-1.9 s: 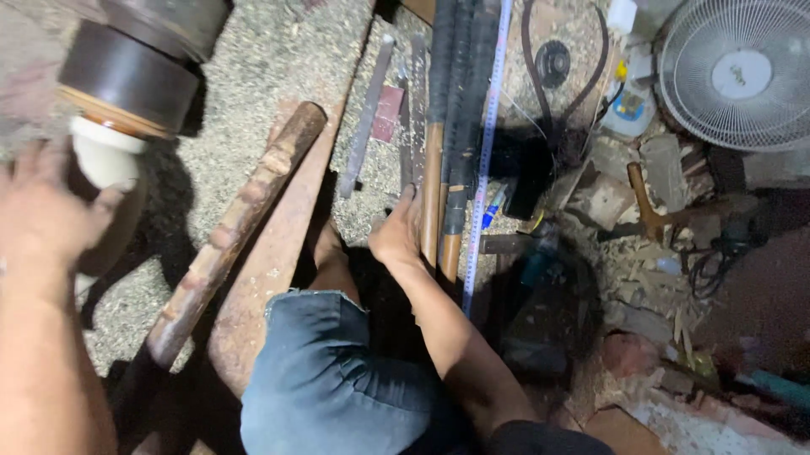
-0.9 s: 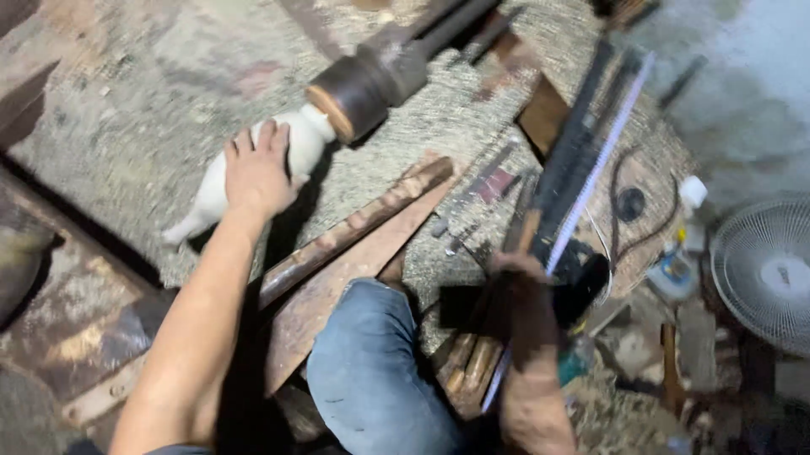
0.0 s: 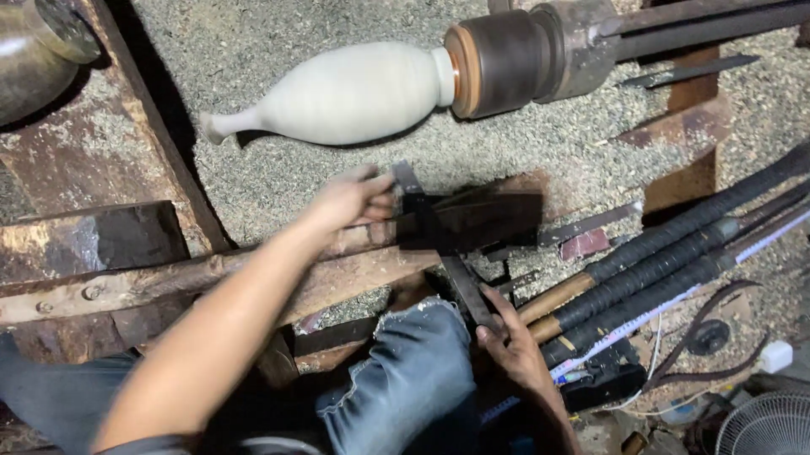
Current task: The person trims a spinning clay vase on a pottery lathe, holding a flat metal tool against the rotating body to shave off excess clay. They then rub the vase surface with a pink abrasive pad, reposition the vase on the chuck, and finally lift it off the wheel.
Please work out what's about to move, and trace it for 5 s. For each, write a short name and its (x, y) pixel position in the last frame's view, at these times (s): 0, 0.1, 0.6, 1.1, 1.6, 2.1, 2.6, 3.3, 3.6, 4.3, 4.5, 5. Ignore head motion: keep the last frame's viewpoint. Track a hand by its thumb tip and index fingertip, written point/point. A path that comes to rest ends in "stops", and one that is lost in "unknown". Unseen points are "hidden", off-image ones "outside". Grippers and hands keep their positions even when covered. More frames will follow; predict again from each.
flat steel scraper blade: (445, 253) (446, 245) (432, 216) (435, 211) (445, 209) (451, 205) (447, 204) (443, 205) (440, 201) (450, 199) (451, 197) (461, 191)
left hand: (388, 177)/(381, 169) (415, 169)/(416, 174) (400, 145)/(410, 150) (405, 139)/(415, 144) (416, 141)/(425, 141) (418, 127)/(434, 135) (412, 153)/(417, 139) (398, 142)/(401, 138) (395, 139)/(399, 139) (413, 133)/(419, 136) (414, 130)/(425, 134) (401, 131)/(417, 138)
right hand: (478, 329)/(486, 290) (475, 317)/(476, 282) (476, 298)/(471, 265) (468, 298)/(471, 263) (469, 293)/(474, 263) (471, 285)/(476, 257) (475, 280)/(479, 251) (485, 277)/(478, 247) (487, 276)/(481, 246) (482, 281)/(486, 253) (478, 279)/(482, 250) (515, 257)/(503, 233)

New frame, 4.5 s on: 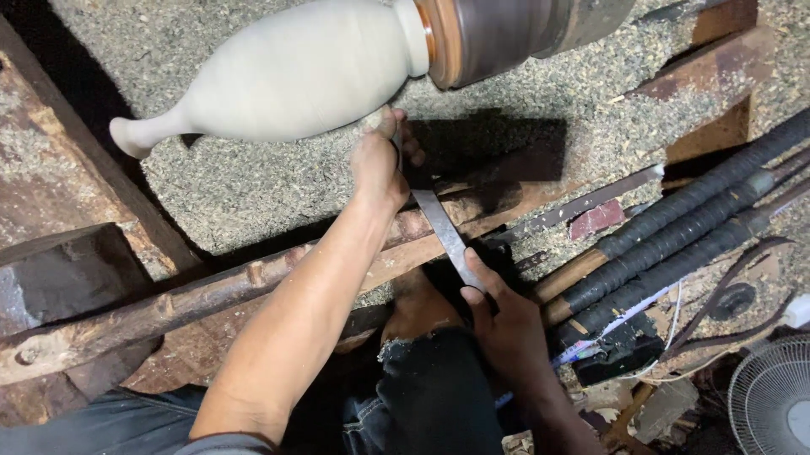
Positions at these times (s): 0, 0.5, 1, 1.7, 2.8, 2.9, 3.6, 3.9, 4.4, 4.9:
flat steel scraper blade: (430, 207) (444, 194) (449, 201) (453, 204) (448, 191) (446, 192) (442, 203) (444, 199) (443, 221) (425, 220)
left hand: (388, 110)/(402, 115) (372, 113)/(391, 121) (388, 109)/(402, 112) (399, 101)/(418, 108) (404, 91)/(415, 107) (399, 93)/(411, 110) (391, 120)/(403, 117) (380, 116)/(389, 117) (425, 116)/(437, 126) (405, 108)/(412, 123)
right hand: (466, 290)/(471, 255) (509, 257)/(496, 228) (500, 268)/(494, 237) (491, 275)/(492, 245) (483, 280)/(485, 248) (484, 279)/(484, 249) (493, 278)/(491, 247) (510, 280)/(500, 250) (458, 315)/(467, 276) (438, 306)/(448, 267)

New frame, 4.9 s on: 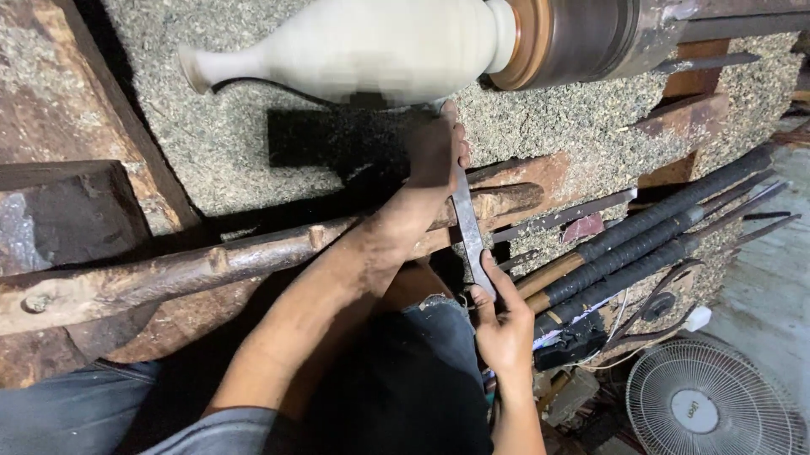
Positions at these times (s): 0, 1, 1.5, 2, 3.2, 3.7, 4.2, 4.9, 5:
flat steel scraper blade: (463, 209) (493, 233) (462, 231) (470, 229) (413, 222) (413, 222) (402, 230) (419, 228) (421, 228)
left hand: (454, 102)/(457, 117) (453, 154)/(446, 144) unknown
right hand: (472, 288)/(485, 253) (529, 324)/(529, 287) (501, 325)/(500, 291) (507, 331)/(509, 298) (418, 314)/(435, 281) (423, 311)/(436, 276) (425, 309)/(430, 272) (425, 320)/(441, 285) (424, 319)/(440, 285)

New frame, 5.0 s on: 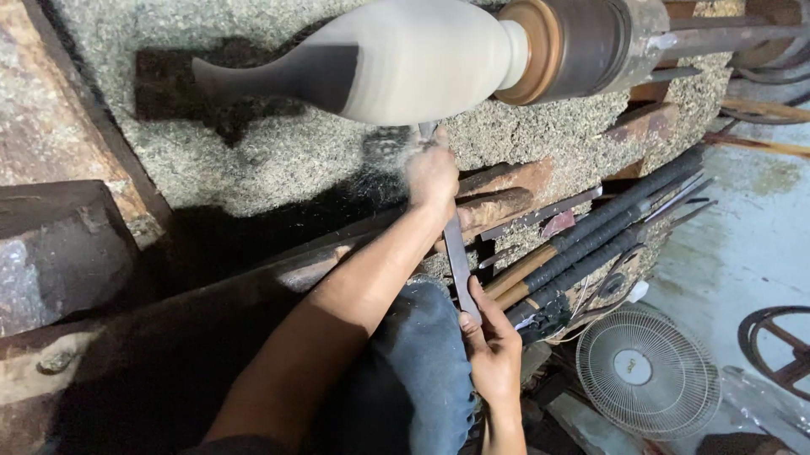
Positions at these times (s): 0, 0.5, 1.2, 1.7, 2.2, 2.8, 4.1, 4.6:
flat steel scraper blade: (452, 227) (478, 227) (511, 216) (518, 214) (522, 210) (536, 258) (470, 270) (469, 259)
left hand: (441, 130)/(449, 144) (475, 135)/(487, 147) (475, 131)/(485, 142) (492, 128)/(500, 133) (499, 119)/(507, 129) (560, 155)/(557, 126) (482, 182)/(482, 193) (481, 165)/(484, 179)
right hand: (461, 316)/(474, 282) (483, 316)/(496, 285) (542, 268)/(533, 241) (538, 274)/(536, 248) (544, 270)/(545, 248) (542, 329)/(556, 306) (469, 356)/(484, 328) (463, 341)/(477, 316)

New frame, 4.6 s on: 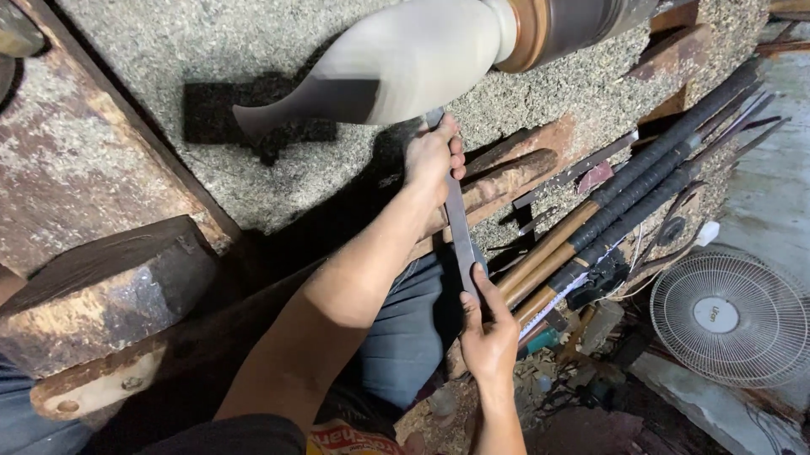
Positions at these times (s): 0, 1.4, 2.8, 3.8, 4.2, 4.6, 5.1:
flat steel scraper blade: (456, 215) (441, 222) (468, 215) (464, 222) (463, 223) (460, 224) (461, 234)
left hand: (450, 117)/(457, 131) (417, 153)/(417, 140) (467, 119)/(473, 131) (450, 121)/(461, 143) (438, 123)/(442, 145) (430, 140)/(428, 139) (440, 156)/(417, 141)
right hand: (464, 297)/(475, 270) (476, 297)/(475, 263) (474, 300)/(487, 275) (478, 301)/(490, 272) (488, 299)/(493, 270) (493, 297)/(492, 264) (498, 317)/(496, 285)

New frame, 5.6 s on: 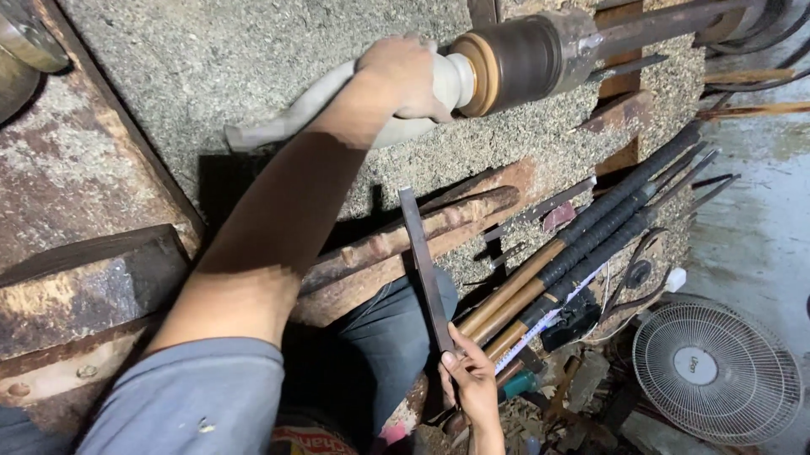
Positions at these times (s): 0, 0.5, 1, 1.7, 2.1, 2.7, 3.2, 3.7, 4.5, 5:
flat steel scraper blade: (424, 268) (429, 271) (406, 281) (394, 230) (388, 236) (383, 249) (383, 251) (385, 249) (388, 232) (386, 230)
notched wooden tool-rest bar: (310, 278) (310, 278) (269, 284) (231, 270) stops
left hand: (445, 126)/(424, 51) (381, 169)/(360, 80) (299, 284)/(330, 238) (403, 157)/(413, 165) (393, 154)/(401, 169) (380, 162)/(383, 172) (368, 163)/(374, 169) (377, 166)/(374, 166) (398, 156)/(401, 159) (396, 152)/(400, 160)
right hand: (446, 355)/(450, 325) (445, 356)/(453, 328) (412, 372)/(424, 341) (385, 310)/(400, 284) (385, 312)/(399, 286) (389, 321)/(400, 294) (400, 318)/(403, 291) (391, 318)/(400, 290) (382, 308)/(399, 284) (381, 304)/(396, 278)

